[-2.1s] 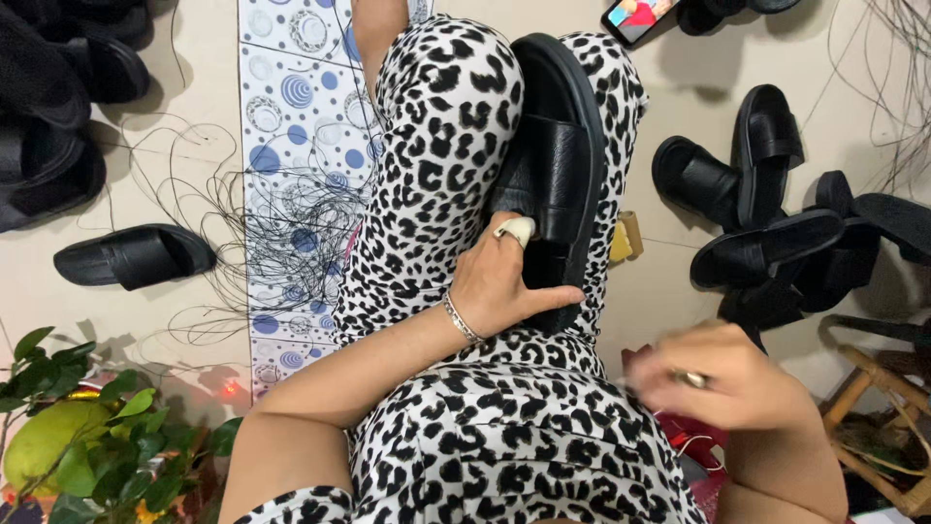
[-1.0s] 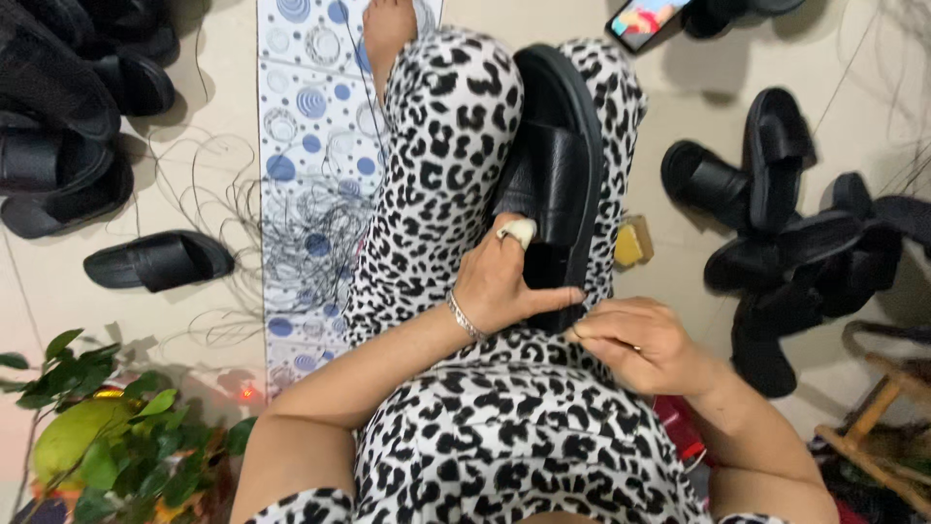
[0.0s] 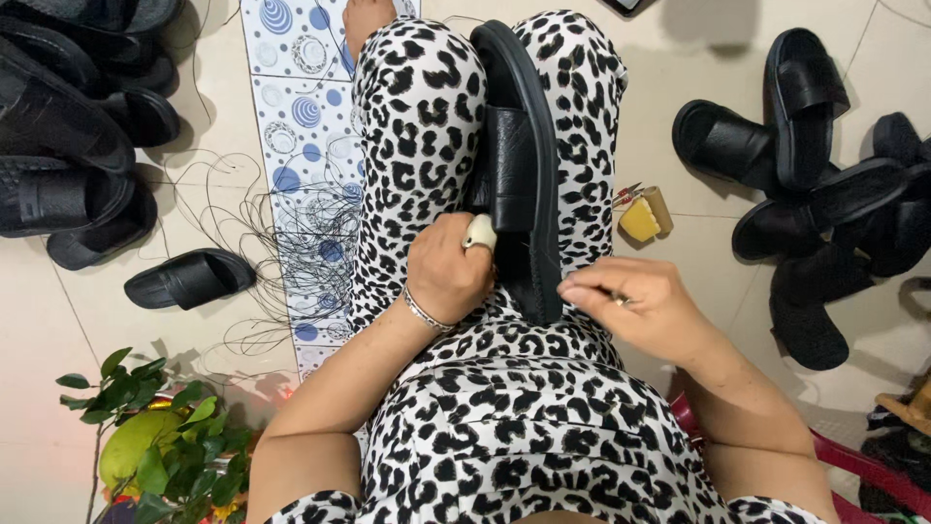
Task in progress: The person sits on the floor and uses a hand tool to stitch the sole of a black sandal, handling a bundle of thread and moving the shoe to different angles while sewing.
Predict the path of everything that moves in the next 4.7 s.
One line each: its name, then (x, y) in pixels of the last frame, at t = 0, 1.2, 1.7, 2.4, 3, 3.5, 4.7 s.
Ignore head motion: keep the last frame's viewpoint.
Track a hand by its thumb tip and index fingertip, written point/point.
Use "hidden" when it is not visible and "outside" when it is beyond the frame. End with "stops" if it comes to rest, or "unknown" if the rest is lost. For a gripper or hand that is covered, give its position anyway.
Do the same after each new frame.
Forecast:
wooden-handled stitching awl: (617, 297) (624, 207) (621, 277) (604, 247) (592, 243) (584, 252) (588, 253)
left hand: (478, 236)/(471, 251) (511, 265)/(503, 271) (515, 265)/(511, 267) (536, 289)/(520, 174) (536, 282)/(523, 174) (513, 248)/(503, 259) (523, 308)/(527, 305)
right hand: (569, 288)/(556, 288) (605, 191)/(597, 232) (576, 234)/(577, 226) (608, 266)/(562, 243) (591, 258)/(560, 241) (566, 257)/(566, 249) (585, 250)/(565, 241)

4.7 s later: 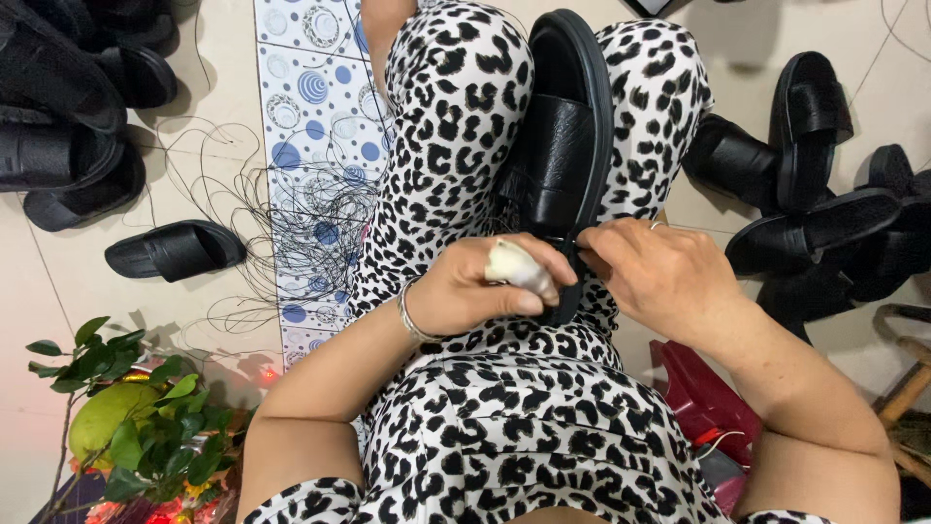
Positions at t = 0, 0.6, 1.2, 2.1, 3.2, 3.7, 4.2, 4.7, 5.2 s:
black slide sandal: (561, 163) (560, 176) (556, 172) (562, 174) (566, 172) (540, 153) (491, 180) (502, 189) (497, 189)
wooden-handled stitching awl: (611, 253) (618, 259) (651, 239) hidden (686, 252) (702, 230) (571, 259) (547, 280) (535, 277)
left hand: (548, 304)/(552, 302) (551, 261)/(550, 234) (537, 264)/(513, 265) (526, 264)/(492, 273) (549, 281)/(559, 185) (460, 257)/(420, 275) (465, 311)/(412, 311) (476, 333)/(427, 345) (483, 346)/(432, 344)
right hand: (608, 250)/(589, 240) (601, 271)/(590, 262) (648, 253)/(634, 211) (880, 304)/(876, 294) (723, 217)/(686, 272) (717, 204)/(779, 144) (540, 264)/(519, 239) (541, 279)/(502, 264) (509, 265)/(492, 254)

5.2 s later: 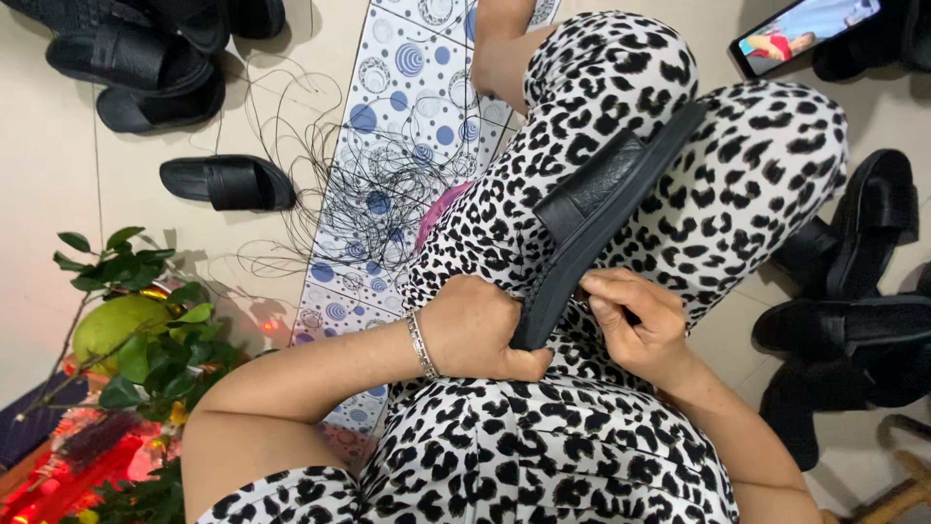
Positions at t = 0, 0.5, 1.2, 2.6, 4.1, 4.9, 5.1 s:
black slide sandal: (604, 215) (599, 219) (585, 211) (595, 228) (614, 245) (619, 240) (623, 238)
wooden-handled stitching awl: (618, 310) (607, 310) (597, 310) (602, 307) (658, 340) (661, 332) (667, 327)
left hand: (549, 363)/(491, 347) (534, 358)/(485, 344) (538, 357)/(482, 347) (496, 309)/(513, 294) (548, 296)/(528, 228) (599, 358)/(582, 254) (598, 358)/(582, 249)
right hand: (593, 291)/(580, 277) (586, 301)/(572, 288) (569, 290)/(561, 274) (579, 299)/(594, 272) (656, 351)/(642, 329) (622, 320)/(622, 317) (686, 334)/(656, 338)

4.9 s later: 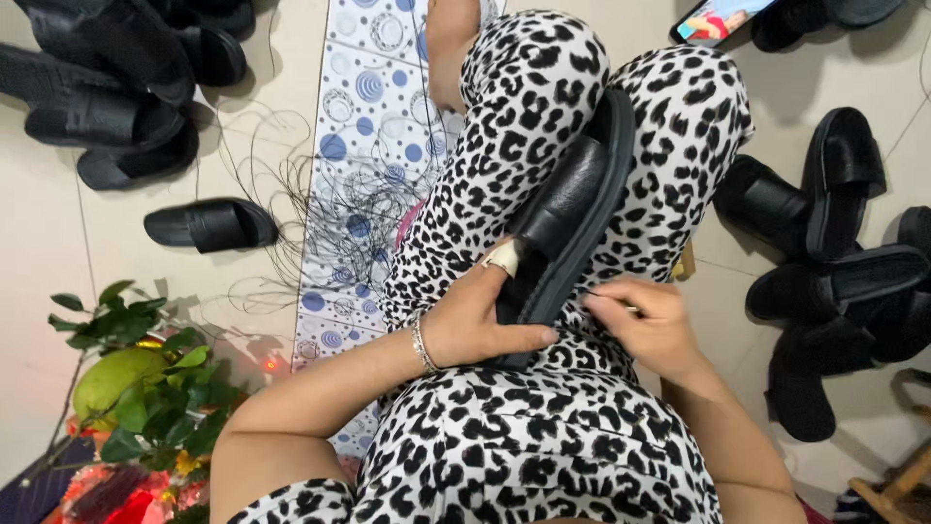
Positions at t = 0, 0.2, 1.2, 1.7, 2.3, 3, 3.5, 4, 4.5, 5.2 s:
black slide sandal: (570, 221) (574, 219) (619, 209) (655, 189) (634, 187) (605, 175) (611, 174) (613, 174) (590, 184) (631, 175)
wooden-handled stitching awl: (626, 306) (629, 299) (757, 338) (675, 300) (679, 301) (655, 282) (661, 276) (655, 280) (683, 307) (710, 274)
left hand: (563, 337)/(539, 241) (563, 338)/(538, 236) (585, 299)/(564, 239) (623, 279)/(587, 248) (606, 270)/(581, 232) (548, 196)/(576, 213) (558, 192)/(583, 215) (556, 195)/(578, 211) (536, 201)/(579, 221) (606, 303)/(588, 186)
right hand: (587, 299)/(587, 297) (647, 303)/(621, 312) (805, 292)/(798, 268) (667, 284)/(662, 261) (691, 258)/(680, 255) (638, 248)/(630, 246) (703, 214)/(685, 224) (691, 220)/(675, 235) (692, 261)/(679, 272) (689, 288)/(691, 248)

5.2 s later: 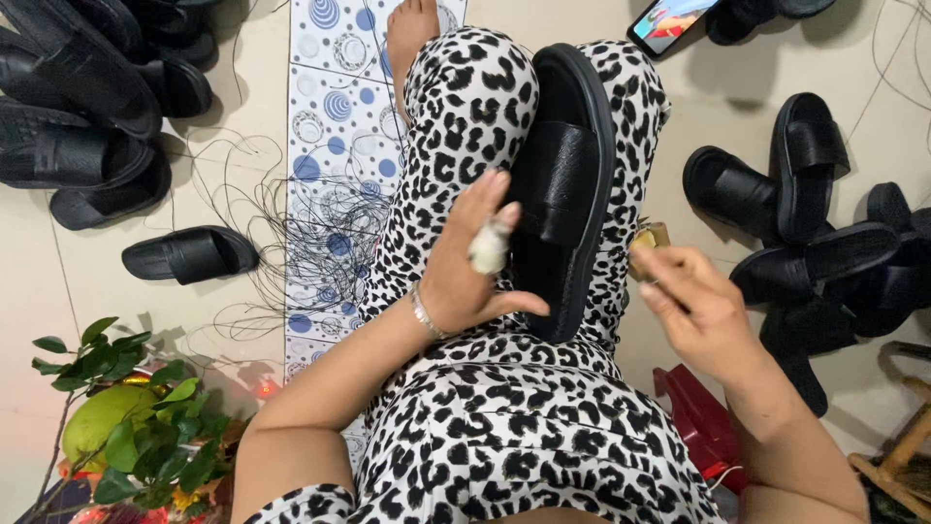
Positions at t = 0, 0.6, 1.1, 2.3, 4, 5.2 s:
black slide sandal: (563, 189) (582, 183) (577, 173) (574, 168) (563, 183) (563, 183)
wooden-handled stitching awl: (658, 277) (637, 261) (615, 246) (619, 235) (653, 269) (669, 261)
strand of black thread: hidden hidden hidden hidden (327, 162) (485, 277)
left hand: (555, 313)/(519, 203) (570, 309)/(569, 190) (573, 308)/(578, 182) (569, 302)/(574, 179) (306, 140)/(320, 139) (468, 254)/(468, 209)
right hand: (641, 291)/(637, 252) (642, 287)/(602, 263) (628, 265)/(597, 252) (631, 265)/(602, 252) (695, 232)/(690, 224) (544, 305)/(521, 319)

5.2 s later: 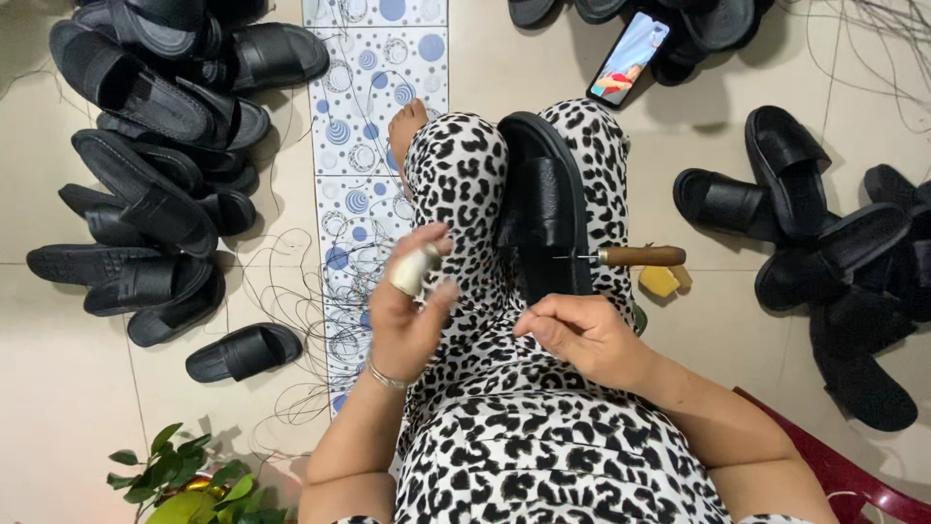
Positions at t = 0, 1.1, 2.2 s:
wooden-handled stitching awl: (633, 256) (610, 261) (793, 270)
strand of black thread: (480, 298) (534, 292) hidden
left hand: (462, 281)/(455, 244) (526, 319)/(505, 334) (155, 192)/(142, 184)
right hand: (536, 314)/(521, 333) (586, 272)/(578, 266) (729, 236)/(727, 245)

